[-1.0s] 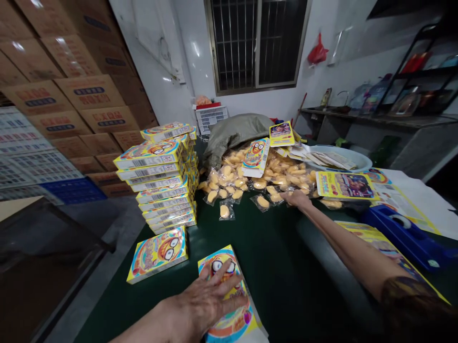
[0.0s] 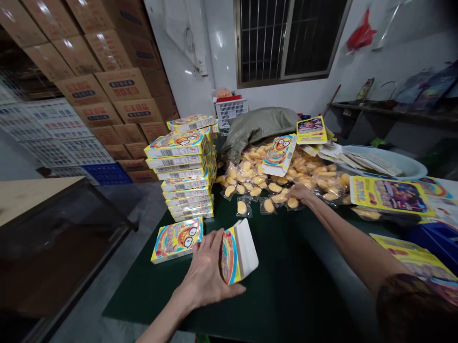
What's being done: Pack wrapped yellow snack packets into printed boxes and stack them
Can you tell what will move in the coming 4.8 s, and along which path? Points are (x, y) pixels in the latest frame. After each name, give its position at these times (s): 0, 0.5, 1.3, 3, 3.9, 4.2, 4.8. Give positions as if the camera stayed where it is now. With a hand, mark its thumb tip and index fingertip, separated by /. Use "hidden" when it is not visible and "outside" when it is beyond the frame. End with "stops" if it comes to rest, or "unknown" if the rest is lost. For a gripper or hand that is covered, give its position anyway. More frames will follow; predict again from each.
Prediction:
yellow cartoon-printed snack box: (228, 255) (233, 247) (238, 257) (217, 264) (222, 272) (222, 282) (227, 270)
bunch of wrapped yellow snacks: (286, 199) (291, 235) (285, 249) hidden hidden hidden (225, 264)
left hand: (240, 290)/(225, 230) (251, 264)/(235, 224) (264, 270)/(242, 227) (236, 271)/(192, 246) (224, 271)/(204, 244) (199, 258)/(200, 246) (201, 262)/(204, 251)
right hand: (283, 187)/(287, 191) (291, 227)/(297, 222) (270, 242)/(270, 235) (265, 211)/(269, 210) (230, 264)/(222, 259) (221, 279)/(196, 267) (250, 263)/(237, 261)

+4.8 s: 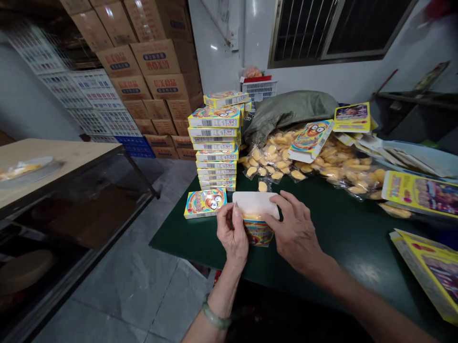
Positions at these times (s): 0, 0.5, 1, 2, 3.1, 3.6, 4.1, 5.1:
yellow cartoon-printed snack box: (255, 222) (256, 224) (256, 226) (256, 229) (252, 222) (255, 222) (254, 224) (266, 225)
left hand: (235, 211)/(235, 206) (233, 211)/(230, 206) (234, 219)/(245, 216) (243, 228)/(250, 228) (258, 216)/(252, 212) (264, 217)/(256, 217) (258, 220)/(252, 215) (268, 233)/(257, 222)
right hand: (277, 220)/(264, 218) (276, 211)/(267, 208) (278, 212)/(277, 215) (278, 232)/(272, 226) outside outside outside (271, 220)/(283, 204)

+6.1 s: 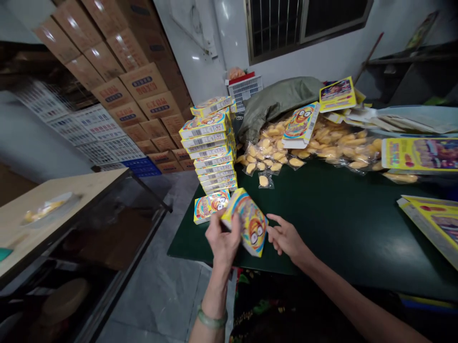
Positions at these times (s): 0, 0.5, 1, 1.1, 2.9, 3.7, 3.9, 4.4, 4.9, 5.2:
yellow cartoon-printed snack box: (247, 221) (211, 198) stops
yellow cartoon-printed snack box: (437, 227) (370, 226) (327, 225) (311, 225) (260, 240) (267, 218) (269, 217) (279, 215) (260, 222) (249, 232)
left hand: (233, 217)/(224, 214) (201, 201)/(195, 208) (301, 229)/(294, 226) (303, 226)/(292, 222) (258, 239)/(253, 216) (275, 231)/(275, 197) (280, 231)/(280, 200) (289, 230)/(285, 201) (267, 234)/(247, 211) (251, 235)/(220, 219)

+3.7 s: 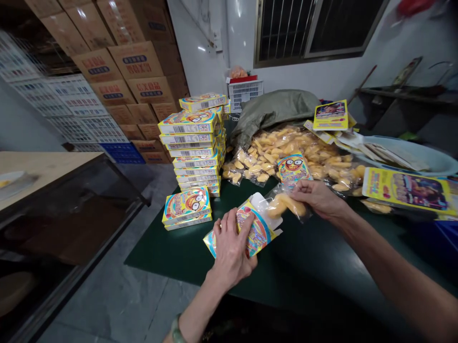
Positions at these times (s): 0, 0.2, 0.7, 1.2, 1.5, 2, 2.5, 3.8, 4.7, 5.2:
yellow cartoon-printed snack box: (245, 231) (247, 231) (255, 236) (228, 241) (207, 249) (224, 234) (243, 238) (241, 244) (232, 251) (234, 253)
wrapped yellow snack packet: hidden hidden hidden hidden hidden (265, 169) (262, 213) hidden hidden hidden
left hand: (248, 252)/(254, 215) (253, 254)/(259, 219) (263, 255)/(263, 223) (238, 257)/(219, 232) (220, 257)/(186, 238) (234, 248)/(213, 224) (250, 255)/(242, 227) (255, 258)/(244, 239) (220, 235)/(221, 233) (218, 232)/(220, 227)
right hand: (286, 196)/(297, 195) (287, 201)/(295, 201) (289, 198)/(294, 205) (256, 217)/(242, 212) (254, 177)/(249, 169) (266, 160)/(266, 164) (265, 208)/(259, 193) (254, 223)/(257, 232) (258, 237)/(257, 231) (262, 236)/(253, 237)

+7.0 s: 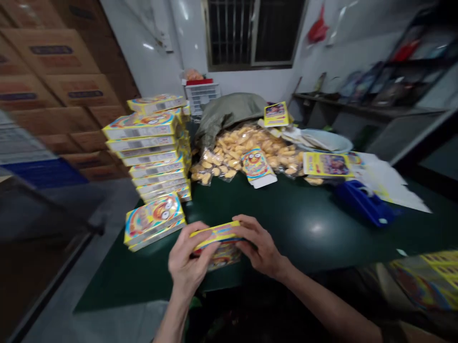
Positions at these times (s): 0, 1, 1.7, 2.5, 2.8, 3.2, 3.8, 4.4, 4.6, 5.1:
yellow cartoon-printed snack box: (218, 244) (219, 228) (223, 230) (228, 230) (229, 232) (223, 228) (159, 209) stops
yellow cartoon-printed snack box: (258, 167) (258, 167) (258, 167) (258, 167) (258, 167) (258, 167) (258, 168) (241, 231) (221, 231) (213, 224)
bunch of wrapped yellow snacks: hidden hidden hidden hidden hidden hidden hidden hidden (233, 160) (247, 172)
left hand: (217, 242)/(215, 236) (223, 225)/(219, 222) (221, 232)/(219, 228) (224, 243)/(216, 243) (226, 245)/(218, 246) (213, 243)/(209, 237) (132, 218)/(120, 227) (244, 252)/(236, 205) (228, 245)/(208, 210) (218, 241)/(204, 206)
right hand: (243, 245)/(234, 234) (397, 198)/(396, 202) unknown

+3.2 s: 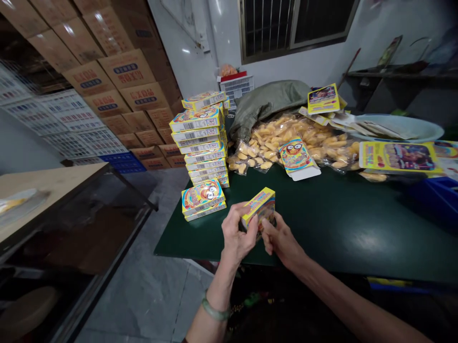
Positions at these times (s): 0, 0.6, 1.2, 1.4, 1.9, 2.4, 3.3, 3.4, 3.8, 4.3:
yellow cartoon-printed snack box: (260, 210) (204, 188) stops
yellow cartoon-printed snack box: (298, 158) (297, 158) (279, 215) (258, 213) (249, 206) (266, 199) (265, 214) (264, 213) (264, 209) (267, 206)
bunch of wrapped yellow snacks: hidden hidden hidden (269, 149) (284, 162) (306, 164) (300, 190) (297, 190) (298, 187) (297, 179)
left hand: (255, 217)/(252, 212) (187, 192)/(179, 198) (282, 233)/(276, 188) (265, 225)/(248, 192) (255, 221)/(243, 189) (276, 211)/(266, 179) (280, 224)/(275, 191) (280, 223)/(275, 191) (282, 219)/(274, 187) (278, 215)/(266, 185)
right hand: (262, 219)/(262, 212) (306, 168)/(314, 164) (287, 177)/(280, 184) (269, 159)/(262, 147) (275, 157)/(279, 162) (305, 160)/(308, 169) (298, 187)/(306, 191) (296, 185)/(307, 188) (293, 194)/(298, 194) (291, 178)/(292, 174)

